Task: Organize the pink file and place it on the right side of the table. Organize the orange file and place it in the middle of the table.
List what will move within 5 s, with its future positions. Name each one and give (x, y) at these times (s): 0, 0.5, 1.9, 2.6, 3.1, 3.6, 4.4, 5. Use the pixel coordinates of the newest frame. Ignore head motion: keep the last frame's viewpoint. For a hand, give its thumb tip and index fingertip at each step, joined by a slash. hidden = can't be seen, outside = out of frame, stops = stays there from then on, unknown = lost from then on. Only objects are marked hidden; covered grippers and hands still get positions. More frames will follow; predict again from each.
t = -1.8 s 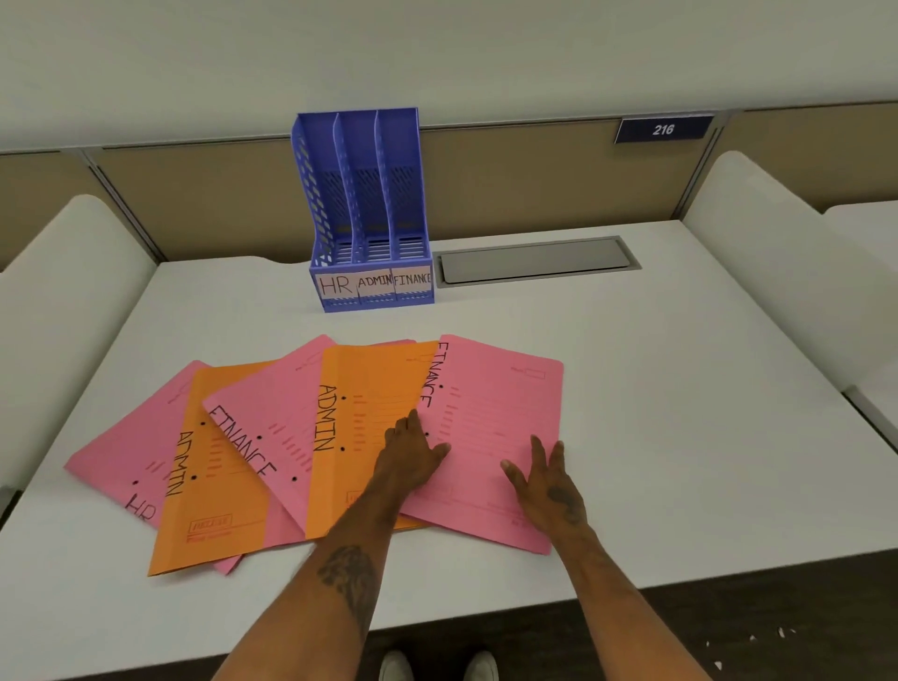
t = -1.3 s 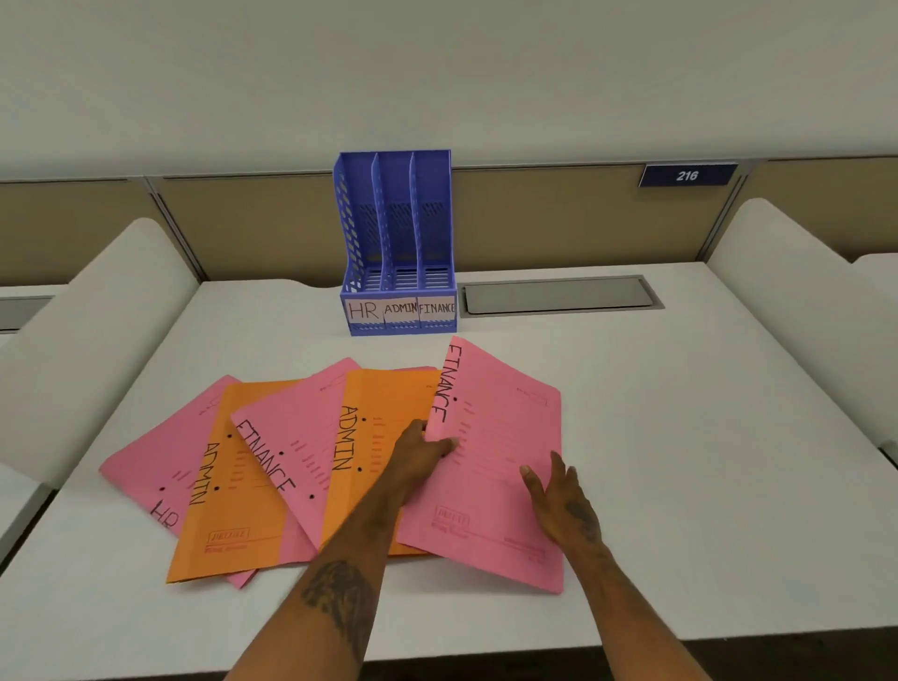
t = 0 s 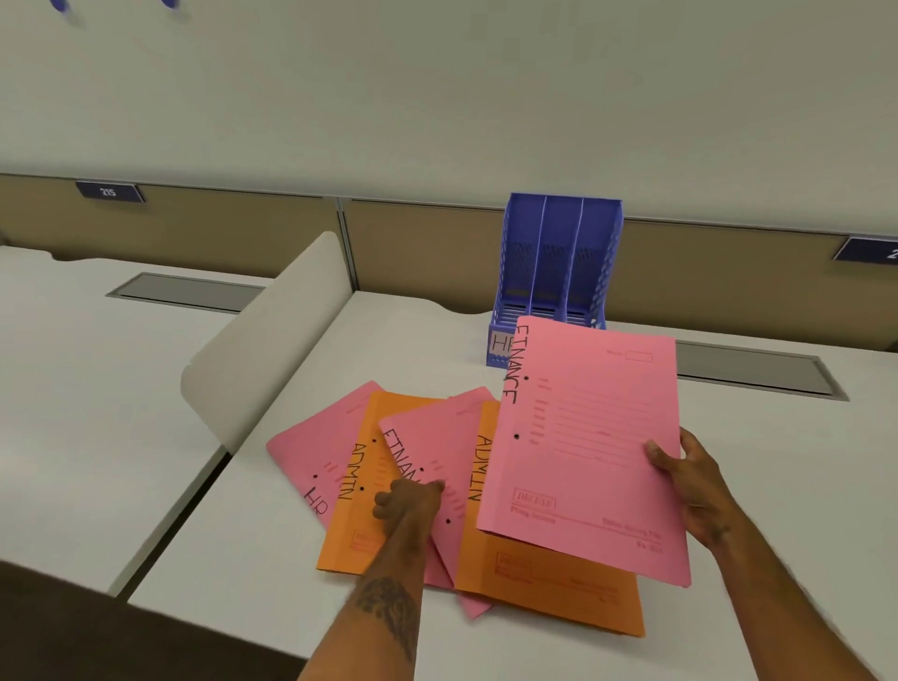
pink FINANCE file: (589, 442) (582, 441) (537, 419) (635, 443) (834, 503) outside outside hidden
pink FINANCE file: (442, 470) (443, 448) (527, 416) (622, 439) (799, 494) (863, 546) (864, 568) (881, 553)
left hand: (443, 483)/(405, 494) (412, 419)/(392, 416) (450, 362)/(461, 357) (560, 388)/(565, 361) (749, 448)/(756, 426) (836, 501)/(825, 495) (838, 512)/(808, 517) (730, 477)/(693, 422)
right hand: (644, 443)/(653, 426) (640, 441)/(650, 423) (631, 404)/(603, 400) (746, 443)/(722, 429) outside outside outside (866, 488)/(887, 449)

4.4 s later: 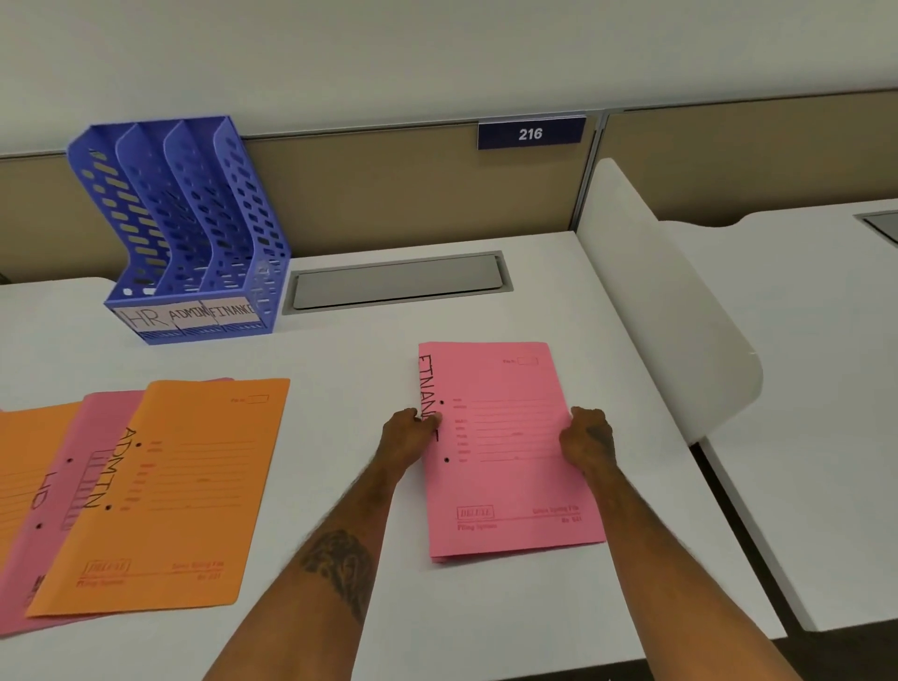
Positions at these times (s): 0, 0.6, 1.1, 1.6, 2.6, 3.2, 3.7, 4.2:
orange ADMIN file: (180, 491) (180, 491) (180, 491) (180, 491) (159, 482) (33, 466) (59, 460) (59, 458)
orange ADMIN file: (25, 470) (25, 470) (25, 470) (25, 470) (25, 470) (25, 470) (26, 511) (14, 494)
left hand: (437, 414)/(429, 422) (291, 422)/(261, 373) (117, 474)/(93, 416) (123, 504)/(97, 458) (104, 467)/(101, 456) outside outside outside
right hand: (571, 426)/(575, 421) (388, 401)/(433, 352) (211, 461)/(281, 397) (169, 512)/(230, 453) (175, 506)/(223, 458) (72, 447)/(119, 431) (77, 446)/(110, 427) (72, 442)/(112, 424)

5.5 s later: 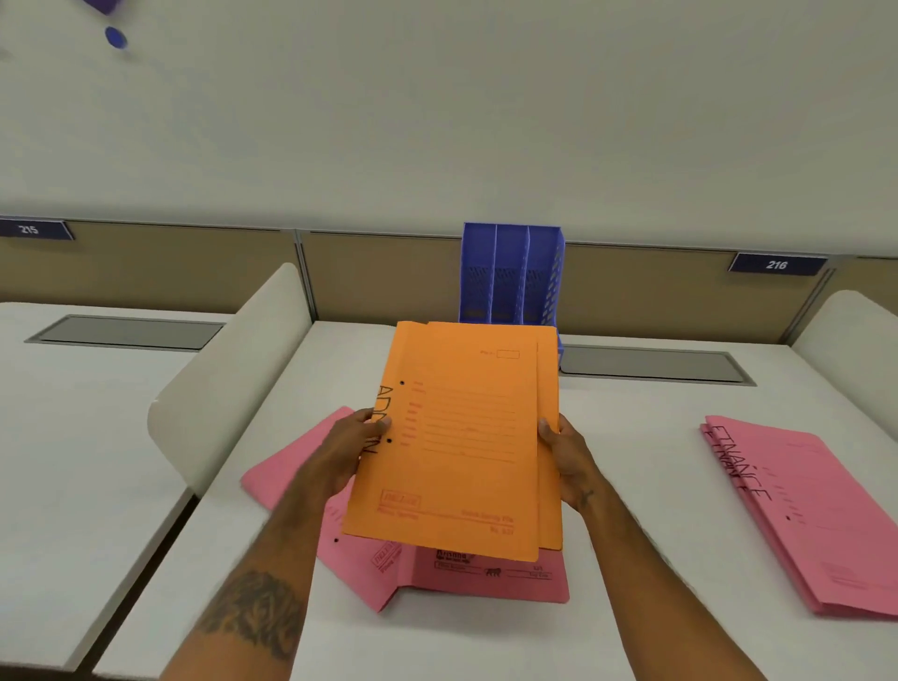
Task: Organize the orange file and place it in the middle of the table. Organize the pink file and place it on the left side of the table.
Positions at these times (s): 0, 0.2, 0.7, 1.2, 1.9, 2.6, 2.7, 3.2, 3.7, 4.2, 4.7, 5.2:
orange ADMIN file: (484, 433) (493, 438) (557, 449) (653, 460) (662, 497) (651, 499) (652, 500) hidden hidden hidden hidden hidden
orange ADMIN file: (452, 435) (469, 443) (548, 448) (646, 460) (659, 496) (648, 498) stops
dark pink HR file: (484, 569) (484, 569) (484, 569) (484, 569) (484, 569) (484, 569) (484, 569) (484, 569) (484, 569) (484, 569) (485, 493) (458, 470)
left hand: (389, 423)/(395, 418) (416, 435)/(417, 424) (505, 419)/(488, 401) (606, 437)/(588, 434) (623, 479)/(600, 471) (611, 483)/(577, 473) (611, 485)/(574, 470) (582, 467)/(542, 425) (498, 476)/(460, 430) (451, 488)/(418, 446) (444, 480)/(415, 466) (405, 453)/(390, 444)
right hand: (539, 415)/(530, 412) (553, 416)/(533, 415) (622, 421)/(598, 427) (705, 440)/(695, 445) (704, 478)/(706, 484) (694, 484)/(709, 489) (695, 485)/(712, 487) (660, 454)/(675, 424) (577, 451)/(589, 414) (509, 473)/(535, 440) (513, 479)/(537, 474) (493, 448)/(510, 436)

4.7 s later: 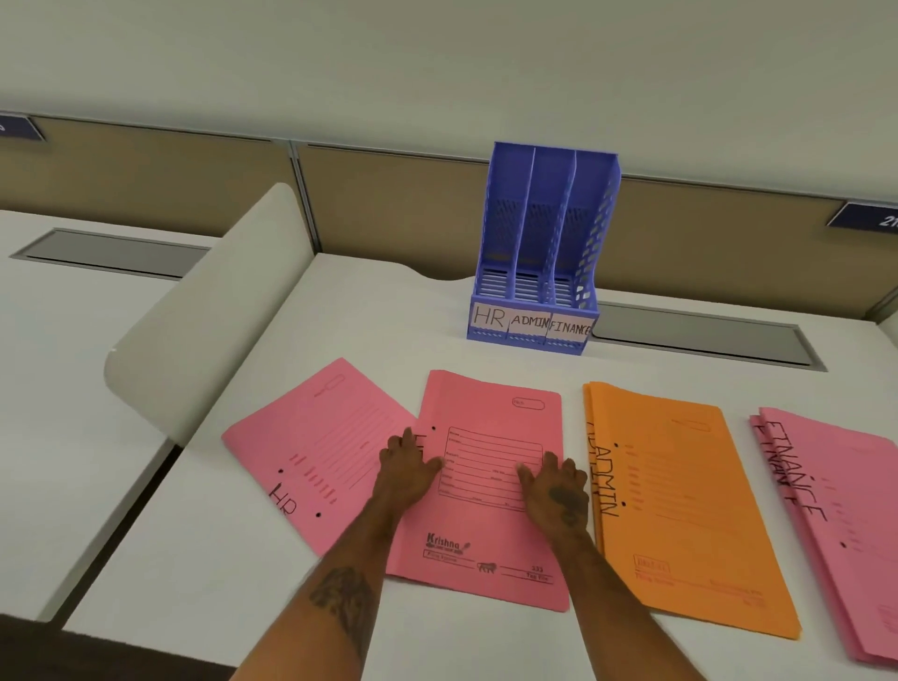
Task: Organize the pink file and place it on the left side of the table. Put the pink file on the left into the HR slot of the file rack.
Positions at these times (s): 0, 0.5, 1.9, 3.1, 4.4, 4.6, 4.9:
dark pink HR file: (487, 480) (457, 456) (368, 469) (469, 466) (473, 465) (490, 451) (532, 382)
light pink HR file: (323, 449) (323, 449) (376, 482) (469, 477) (475, 462) stops
left hand: (442, 458)/(413, 436) (399, 428)/(384, 415) (305, 464)/(280, 453) (414, 441)/(413, 430) (432, 466)/(424, 431) (452, 448)/(452, 416) (502, 399)/(491, 365)
right hand: (522, 465)/(549, 459) (503, 427)/(523, 413) (414, 444)/(428, 417) (528, 476)/(543, 463) (515, 492)/(539, 472) (520, 471)/(540, 451) (522, 325)/(574, 296)

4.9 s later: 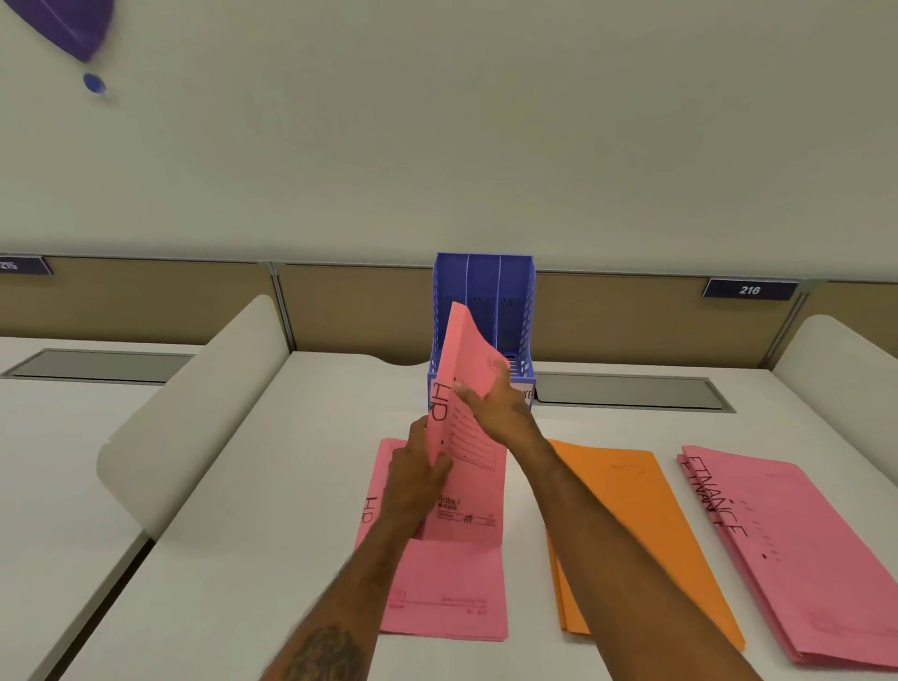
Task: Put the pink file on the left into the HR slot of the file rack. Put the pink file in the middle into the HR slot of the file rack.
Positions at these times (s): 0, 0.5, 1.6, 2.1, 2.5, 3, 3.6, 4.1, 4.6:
dark pink HR file: (469, 428) (483, 361) (452, 261) (441, 281) (436, 298) (435, 304) stops
left hand: (447, 447)/(437, 420) (467, 415)/(453, 379) (448, 399)/(432, 352) (447, 410)/(429, 367) (446, 409)/(431, 366) (441, 404)/(424, 363) (424, 442)/(405, 390) (419, 504)/(393, 452) (401, 542)/(358, 501)
right hand: (455, 383)/(496, 360) (477, 314)/(495, 309) (446, 229)/(467, 215) (431, 272)/(450, 260) (427, 299)/(444, 286) (417, 310)/(447, 290) (430, 380)/(464, 348) (448, 487)/(480, 451) (454, 539)/(481, 505)

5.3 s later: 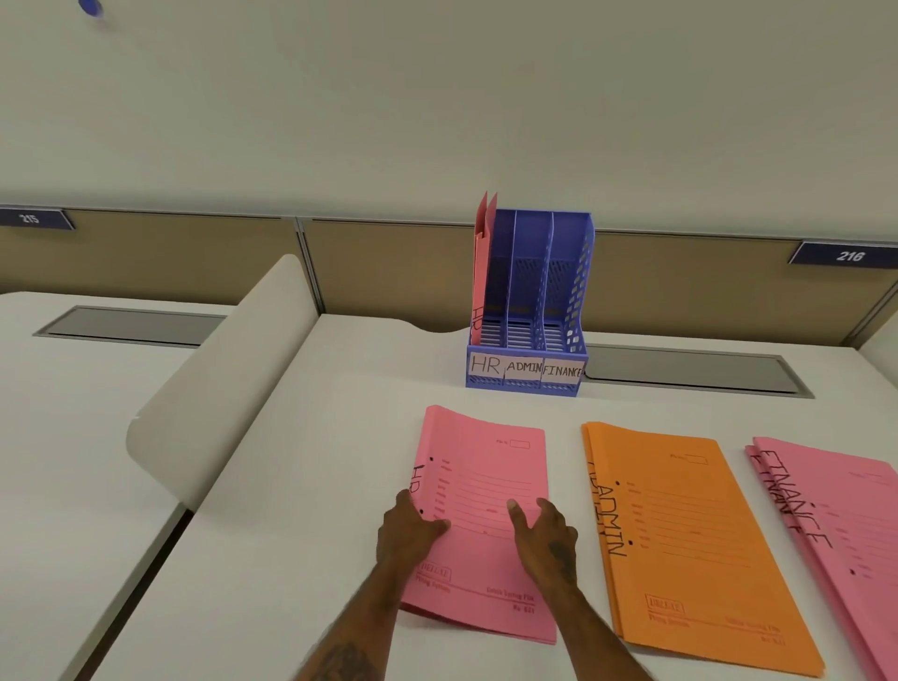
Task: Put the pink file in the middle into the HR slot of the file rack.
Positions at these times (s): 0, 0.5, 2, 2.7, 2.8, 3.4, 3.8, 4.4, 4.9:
light pink HR file: (480, 517) (500, 448) (515, 278) (505, 248) (505, 256) (494, 278) (491, 281) (507, 280) (507, 280)
left hand: (447, 522)/(422, 503) (479, 474)/(457, 442) (497, 413)/(478, 337) (487, 406)/(478, 341) (486, 406)/(478, 341) (484, 406)/(480, 343) (483, 403)/(477, 345) (489, 392)/(466, 338) (545, 425)/(519, 369)
right hand: (510, 504)/(539, 501) (495, 431)/(524, 422) (516, 170)/(538, 174) (499, 198)/(514, 199) (496, 209)/(510, 211) (488, 226)/(500, 237) (480, 249)/(496, 259) (497, 305)/(526, 281) (585, 383)/(613, 345)

